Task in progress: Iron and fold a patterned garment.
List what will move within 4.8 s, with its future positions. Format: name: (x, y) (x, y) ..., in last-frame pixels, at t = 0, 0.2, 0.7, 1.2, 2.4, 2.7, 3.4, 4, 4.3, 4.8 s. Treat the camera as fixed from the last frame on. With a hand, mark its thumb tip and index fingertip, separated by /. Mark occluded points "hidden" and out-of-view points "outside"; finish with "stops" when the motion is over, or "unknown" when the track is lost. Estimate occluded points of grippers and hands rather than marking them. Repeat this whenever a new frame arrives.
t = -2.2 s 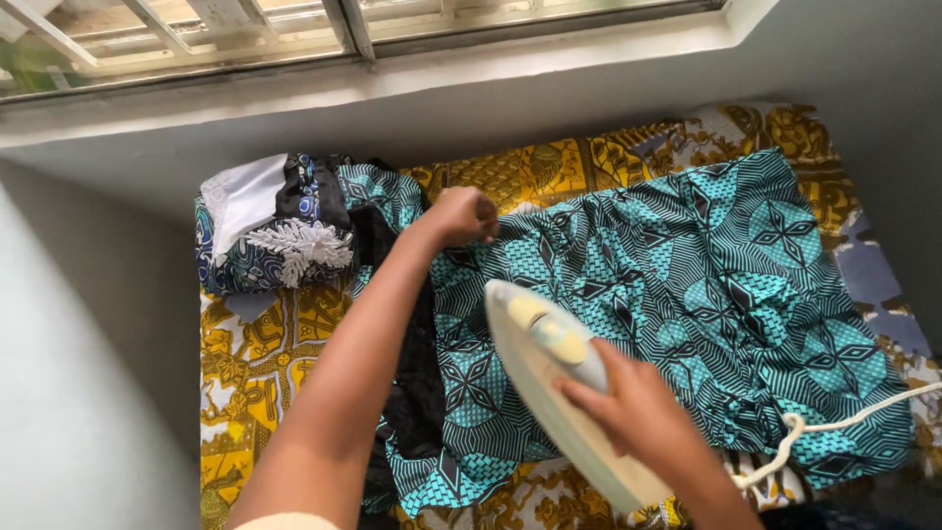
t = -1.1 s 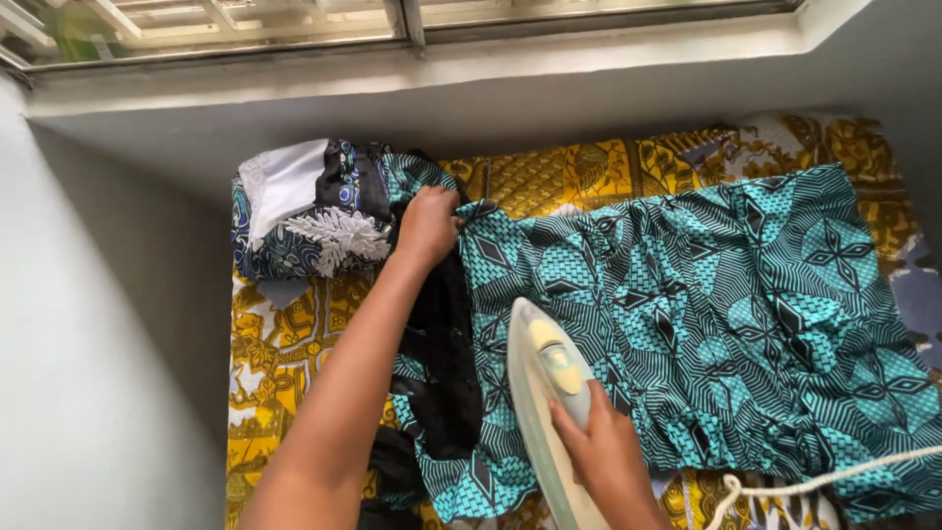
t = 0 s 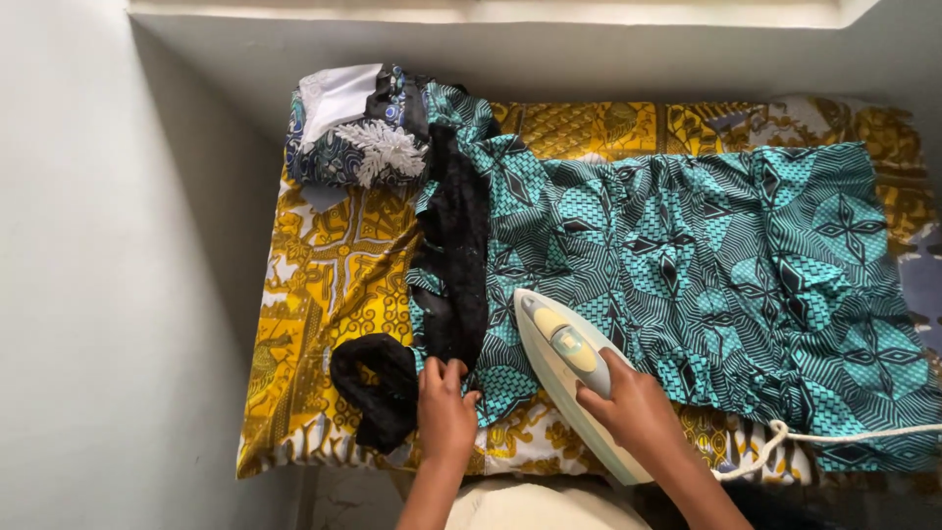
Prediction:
cream and green steam iron: (578, 380) (586, 386) (581, 360) (558, 328) (617, 330) (557, 297) (545, 256) (518, 202) (520, 189) (559, 284)
teal patterned garment with black trim: (659, 287) (660, 289) (661, 291) (661, 290) (667, 287) (656, 273) (640, 268) stops
left hand: (474, 391)/(461, 373) (473, 398)/(461, 395) (503, 408)/(506, 385) (493, 421)/(508, 406) (499, 409)/(500, 403) (471, 268)/(472, 271) (477, 144)/(464, 144) (461, 133)/(457, 132) (457, 224)/(455, 207) (463, 245)/(456, 217)
right hand: (580, 389)/(596, 355) (585, 389)/(601, 354) (573, 359)/(596, 339) (549, 307)/(568, 304) (609, 310)/(631, 318) (551, 286)/(571, 276) (548, 247)/(561, 233) (514, 181)/(534, 176) (511, 164)/(529, 168) (555, 278)/(574, 262)

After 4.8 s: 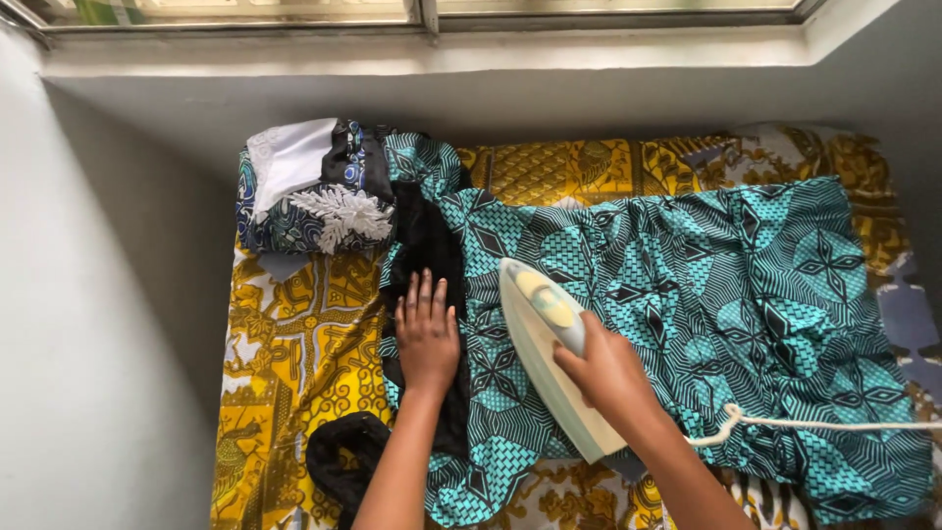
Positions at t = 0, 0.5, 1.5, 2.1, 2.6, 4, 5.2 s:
cream and green steam iron: (559, 353) (601, 333) (674, 456) (603, 433) (609, 449) (611, 459) (605, 476)
teal patterned garment with black trim: (636, 327) (636, 327) (656, 337) (654, 348) (666, 360) (650, 351) (639, 334)
left hand: (451, 306)/(441, 278) (453, 307)/(444, 278) (483, 400)/(493, 376) (476, 374)/(483, 352) (487, 427)/(468, 388) (375, 429)/(405, 404) (428, 436)/(430, 418)
right hand: (555, 350)/(573, 325) (601, 316)/(620, 311) (670, 461)/(674, 410) (607, 455)/(589, 391) (608, 476)/(587, 420) (620, 482)/(600, 417) (623, 509)/(587, 444)

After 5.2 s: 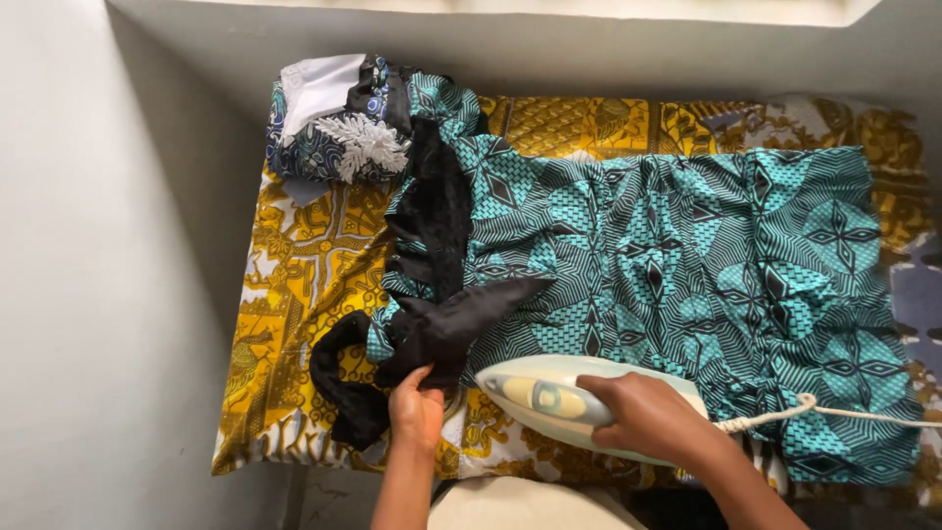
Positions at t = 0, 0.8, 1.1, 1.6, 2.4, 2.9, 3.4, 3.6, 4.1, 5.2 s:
cream and green steam iron: (589, 403) (629, 418) (647, 379) (602, 401) (581, 379) (650, 440) (568, 308) (515, 306) (556, 295) (576, 220)
teal patterned garment with black trim: (645, 289) (651, 287) (647, 282) (655, 288) (650, 282) (647, 287) (642, 273) (637, 285) (634, 264) (641, 262)
left hand: (430, 364)/(434, 351) (423, 368)/(420, 353) (452, 397)/(436, 423) (488, 276)/(488, 264) (473, 288)/(480, 272) (530, 363)/(532, 328) (463, 333)/(458, 321) (444, 416)/(441, 407) (500, 217)/(495, 208) (484, 115)/(500, 102)
right hand: (602, 432)/(576, 375) (628, 445)/(620, 379) (638, 395)/(657, 362) (592, 403)/(610, 377) (564, 391)/(585, 358) (650, 453)/(669, 423) (562, 313)/(584, 283) (502, 304)/(524, 294) (558, 283)/(573, 292) (569, 193)/(585, 208)

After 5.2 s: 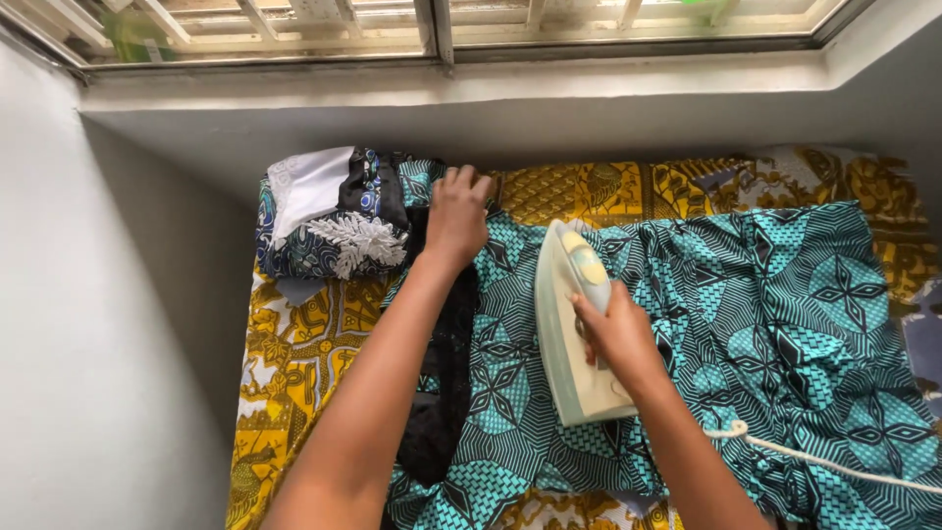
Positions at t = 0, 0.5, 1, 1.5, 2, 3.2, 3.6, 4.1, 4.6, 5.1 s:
cream and green steam iron: (583, 321) (609, 401) (606, 294) (616, 390) (648, 405) (622, 423) (619, 444) outside (559, 438) (525, 389)
left hand: (473, 211)/(488, 197) (509, 232)/(515, 226) (504, 228)/(510, 224) (534, 241)/(535, 233) (529, 293)/(526, 292) (538, 404)/(523, 359) (547, 416)/(525, 362) (524, 415)/(513, 372) (455, 321)/(445, 323) (401, 349)/(394, 354)
right hand: (573, 295)/(591, 305) (602, 394)/(615, 390) (605, 263)/(620, 272) (611, 372)/(625, 368) (637, 378)/(657, 381) (620, 413)/(643, 408) (612, 426)/(627, 422) outside/(665, 515) (547, 426)/(576, 404) (517, 370)/(544, 363)

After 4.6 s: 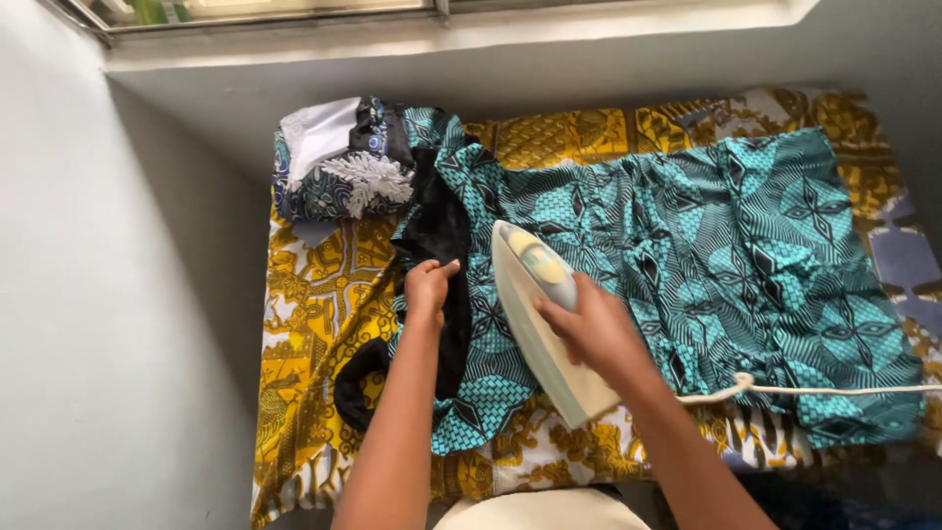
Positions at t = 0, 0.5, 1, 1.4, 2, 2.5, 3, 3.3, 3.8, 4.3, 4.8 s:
cream and green steam iron: (548, 319) (510, 282) (536, 334) (535, 330) (582, 381) (530, 395) (449, 390) (471, 422) (498, 446) (549, 436) (573, 362)
left hand: (457, 265)/(448, 269) (409, 280)/(403, 287) (424, 290)/(412, 298) (438, 388)/(417, 359) (474, 381)/(471, 357) (501, 427)/(497, 397) (412, 416)/(392, 385) (401, 406)/(392, 381) (401, 409)/(390, 385) (407, 408)/(390, 393) (404, 403)/(384, 392)
right hand: (536, 305)/(562, 295) (511, 274)/(535, 271) (539, 338)/(554, 322) (536, 323)/(552, 303) (573, 375)/(591, 340) (530, 378)/(556, 351) (459, 366)/(481, 337) (488, 418)/(490, 362) (513, 453)/(515, 392) (536, 413)/(569, 385) (564, 323)/(581, 327)

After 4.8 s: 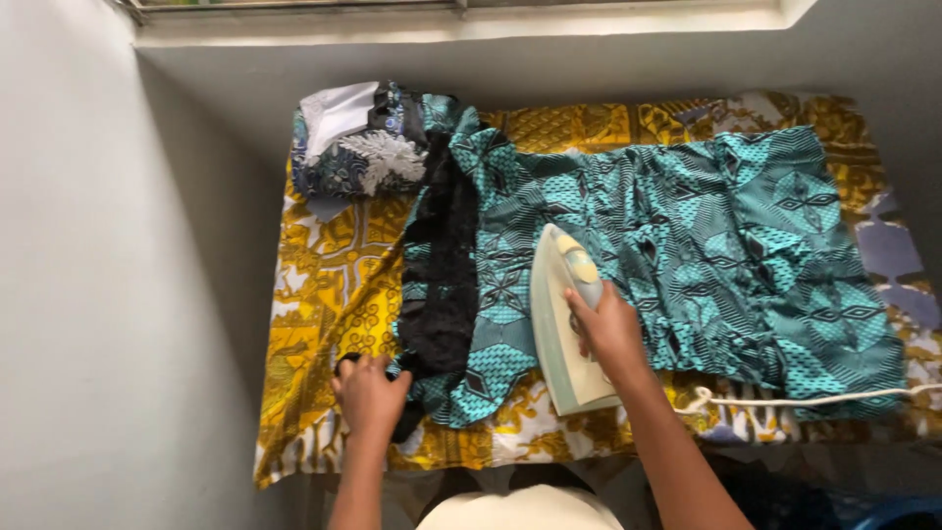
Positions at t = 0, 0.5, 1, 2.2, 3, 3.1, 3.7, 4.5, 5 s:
cream and green steam iron: (574, 319) (606, 343) (735, 322) outside (929, 79) stops
teal patterned garment with black trim: (648, 268) (653, 264) (655, 261) (701, 246) (701, 246) (701, 246) (666, 266) (650, 274) (718, 246)
left hand: (407, 373)/(388, 363) (406, 368)/(378, 351) (427, 368)/(389, 339) (687, 287)/(668, 277) (657, 297)/(641, 289) (633, 284)/(620, 274) (537, 193)/(556, 150) (504, 214)/(516, 201) (488, 186)/(486, 158)
right hand: (566, 293)/(581, 299) (586, 333)/(608, 318) (698, 350)/(716, 318) outside outside/(939, 97) outside (754, 172)/(747, 139) (758, 204)/(784, 174) outside/(922, 143)

